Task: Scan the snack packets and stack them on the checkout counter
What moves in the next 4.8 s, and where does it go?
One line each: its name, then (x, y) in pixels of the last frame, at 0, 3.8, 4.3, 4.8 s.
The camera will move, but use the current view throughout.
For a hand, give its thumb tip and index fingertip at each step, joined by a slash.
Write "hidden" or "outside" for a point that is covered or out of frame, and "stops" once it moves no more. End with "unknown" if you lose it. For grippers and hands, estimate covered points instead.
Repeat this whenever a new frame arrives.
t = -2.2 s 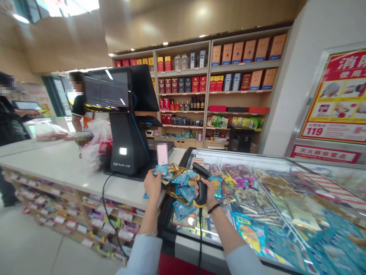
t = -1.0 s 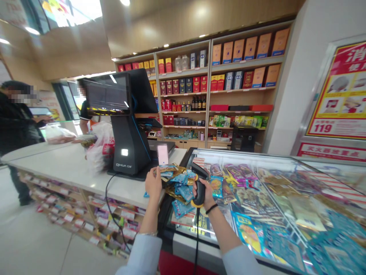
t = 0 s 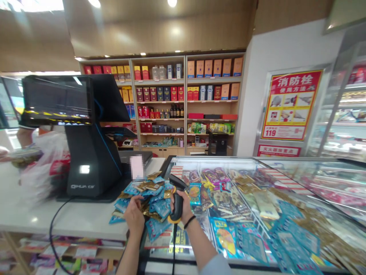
black and yellow barcode scanner: (178, 199) (240, 193) (304, 207) (298, 210)
gold snack packet: hidden (263, 185) (263, 185) (254, 183)
left hand: (134, 202)/(142, 199) (186, 175)/(193, 184) (238, 180)/(244, 191) (244, 191)/(244, 192)
right hand: (178, 190)/(174, 196) (239, 185)/(234, 186) (304, 200)/(294, 198) (298, 203)/(290, 201)

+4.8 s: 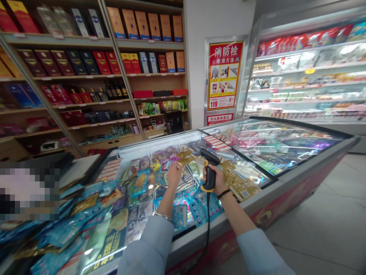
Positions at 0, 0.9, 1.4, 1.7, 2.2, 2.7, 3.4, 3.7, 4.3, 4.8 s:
black and yellow barcode scanner: (210, 170) (210, 171) (209, 174) (208, 174) (209, 174) (209, 174) (187, 175) (122, 192) (80, 219) (74, 223)
gold snack packet: (186, 157) (185, 159) (180, 152) (178, 150) (178, 150) (179, 150) (116, 165) (17, 211) (23, 219) (23, 219)
left hand: (179, 167)/(180, 168) (184, 165)/(177, 161) (175, 153)/(172, 148) (173, 151)/(167, 143) (172, 151)/(168, 142) (173, 151)/(169, 143) (108, 170)/(98, 158) (8, 216)/outside outside outside
right hand: (210, 165)/(206, 165) (210, 165)/(206, 166) (207, 166)/(205, 168) (206, 166)/(204, 168) (206, 166)/(204, 169) (206, 166)/(204, 169) (186, 171)/(183, 171) (118, 186)/(118, 189) (73, 212)/(75, 222) (66, 217)/(71, 224)

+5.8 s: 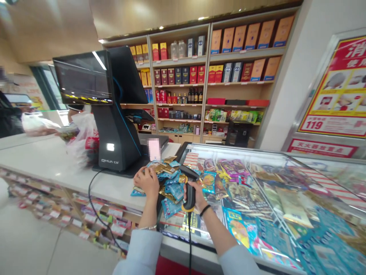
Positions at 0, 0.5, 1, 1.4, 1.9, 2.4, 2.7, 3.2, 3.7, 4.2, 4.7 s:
left hand: (151, 168)/(152, 168) (151, 168)/(149, 168) (150, 168)/(150, 168) (150, 168)/(150, 168) (149, 168)/(150, 168) (148, 169)/(145, 167) stops
right hand: (188, 180)/(187, 185) (188, 179)/(187, 186) (191, 178)/(188, 184) (192, 177)/(189, 183) (194, 176)/(191, 179) stops

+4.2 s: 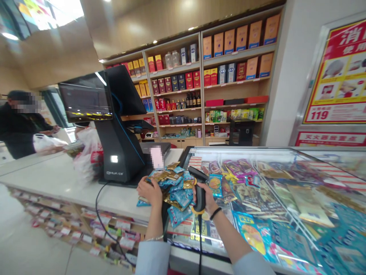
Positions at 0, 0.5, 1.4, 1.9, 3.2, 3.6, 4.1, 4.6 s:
black and yellow barcode scanner: (200, 191) (200, 191) (198, 191) (199, 191) (272, 198) (365, 221) outside outside
right hand: (197, 183)/(195, 189) (197, 183)/(196, 187) (195, 184)/(194, 188) (196, 184)/(195, 191) (271, 188)/(265, 192) (365, 208)/(348, 206) outside outside

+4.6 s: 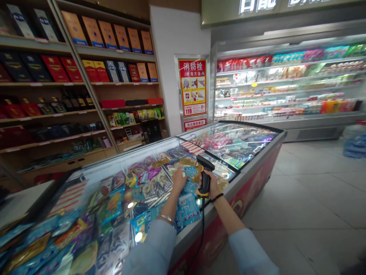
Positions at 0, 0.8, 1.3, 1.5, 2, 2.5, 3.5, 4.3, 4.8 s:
black and yellow barcode scanner: (205, 176) (205, 176) (183, 175) (182, 178) (182, 180) (182, 181) (180, 182) (48, 250) (36, 261)
blue snack packet: (190, 172) (176, 164) (152, 167) (140, 168) (139, 167) (140, 167) (126, 170) outside outside
left hand: (187, 176)/(182, 169) (172, 168)/(172, 168) unknown
right hand: (205, 171)/(202, 173) (204, 170)/(201, 172) (180, 168)/(177, 170) (178, 171)/(175, 173) (178, 174)/(177, 175) (178, 175)/(176, 177) (176, 175)/(172, 177) (40, 243)/(38, 251) (26, 254)/(31, 265)

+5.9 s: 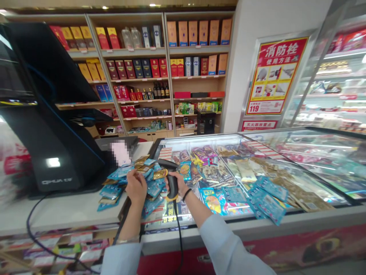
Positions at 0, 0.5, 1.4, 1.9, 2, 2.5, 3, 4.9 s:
black and yellow barcode scanner: (172, 180) (172, 178) (172, 179) (172, 178) (172, 180) (171, 178) (171, 179) (209, 168)
right hand: (168, 171)/(165, 176) (170, 171)/(168, 178) (170, 172)/(167, 175) (169, 171)/(167, 175) (169, 171)/(167, 175) (168, 171)/(167, 175) (168, 172)/(166, 175) (210, 161)/(204, 164)

